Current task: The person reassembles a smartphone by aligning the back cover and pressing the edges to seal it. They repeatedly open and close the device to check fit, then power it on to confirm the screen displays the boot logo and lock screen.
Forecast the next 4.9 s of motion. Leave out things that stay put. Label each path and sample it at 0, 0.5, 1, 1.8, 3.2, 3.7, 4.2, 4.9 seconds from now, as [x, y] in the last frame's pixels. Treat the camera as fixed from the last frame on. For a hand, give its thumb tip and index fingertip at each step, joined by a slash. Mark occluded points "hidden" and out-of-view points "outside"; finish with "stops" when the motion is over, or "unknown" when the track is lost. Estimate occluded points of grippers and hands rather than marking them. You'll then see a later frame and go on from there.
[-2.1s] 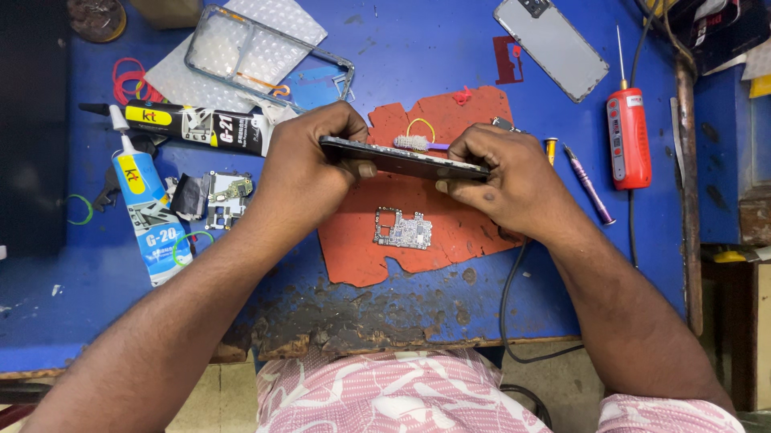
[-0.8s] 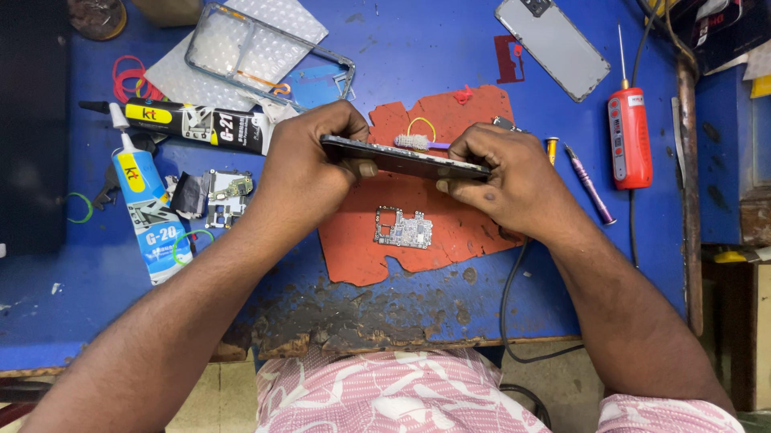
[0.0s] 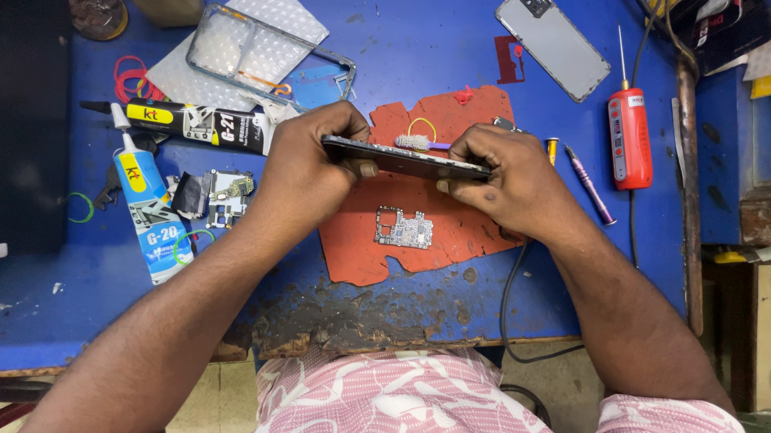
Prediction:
black smartphone with open back: [406, 158] [406, 158] [407, 158] [407, 157] [406, 159] [407, 159] [406, 158] [394, 136]
left hand: [371, 166]/[355, 154] [371, 166]/[356, 152] [370, 166]/[354, 153] [368, 165]/[354, 153] [370, 167]/[354, 152] [371, 167]/[355, 153] [371, 166]/[354, 151] [375, 144]/[358, 127]
right hand: [446, 186]/[462, 171] [446, 186]/[460, 170] [446, 186]/[463, 170] [445, 186]/[462, 171] [445, 185]/[461, 171] [445, 187]/[462, 172] [445, 186]/[461, 169] [457, 178]/[451, 152]

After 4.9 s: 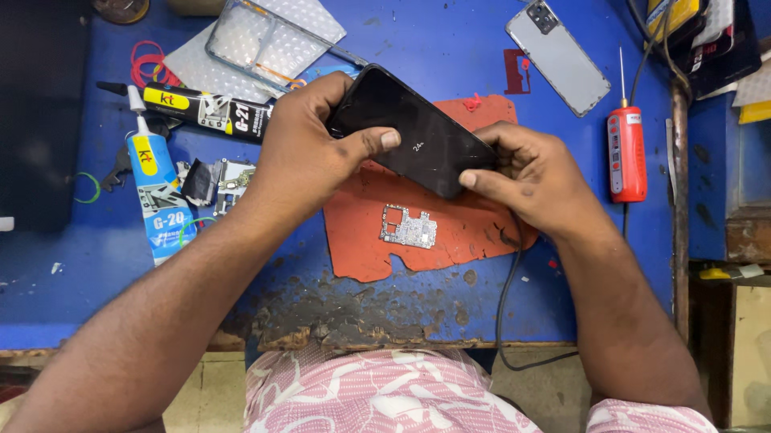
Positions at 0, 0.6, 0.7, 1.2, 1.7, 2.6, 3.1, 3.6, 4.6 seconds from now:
black smartphone with open back: [411, 132] [411, 131] [412, 132] [416, 135] [417, 128] [403, 128] [410, 142] [394, 132] [286, 37]
left hand: [393, 138]/[377, 121] [391, 127]/[376, 119] [391, 121]/[376, 121] [394, 125]/[379, 123] [426, 187]/[408, 88] [415, 173]/[401, 68] [425, 191]/[417, 80] [425, 177]/[382, 75] [332, 67]/[262, 16]
right hand: [468, 178]/[463, 152] [492, 143]/[463, 145] [492, 141]/[461, 145] [469, 169]/[463, 150] [466, 181]/[473, 165] [489, 151]/[504, 141] [491, 146]/[500, 138] [444, 207]/[465, 157] [436, 194]/[451, 189]

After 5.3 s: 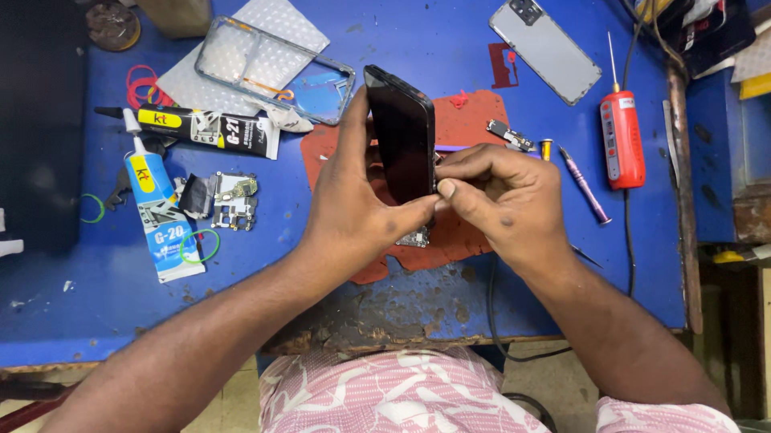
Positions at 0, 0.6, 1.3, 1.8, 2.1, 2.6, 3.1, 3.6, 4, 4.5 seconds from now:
black smartphone with open back: [401, 138] [413, 144] [414, 143] [412, 146] [413, 144] [414, 143] [414, 143] [413, 143] [414, 143] [387, 128]
left hand: [440, 203]/[371, 80] [440, 214]/[375, 89] [443, 212]/[383, 85] [438, 211]/[386, 87] [440, 211]/[387, 88] [440, 212]/[384, 86] [440, 212]/[387, 87] [440, 212]/[386, 88] [443, 210]/[387, 86] [433, 197]/[367, 78]
right hand: [448, 186]/[443, 174] [448, 194]/[454, 191] [449, 191]/[452, 188] [446, 193]/[452, 190] [446, 192]/[454, 191] [446, 191]/[454, 190] [447, 189]/[455, 189] [446, 191]/[454, 190] [447, 189]/[454, 189] [451, 183]/[449, 175]

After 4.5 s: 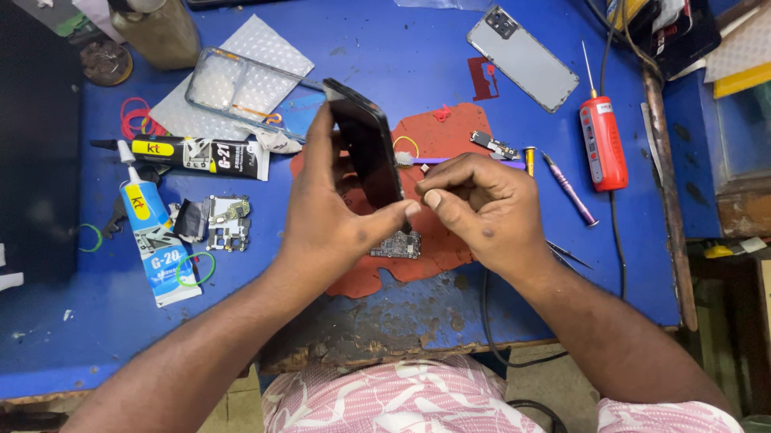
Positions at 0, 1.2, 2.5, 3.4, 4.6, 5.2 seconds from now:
black smartphone with open back: [366, 147] [357, 148] [354, 148] stops
left hand: [416, 209]/[345, 100] [403, 207]/[321, 97] [402, 206]/[321, 94] stops
right hand: [433, 195]/[430, 188] [443, 184]/[440, 175] stops

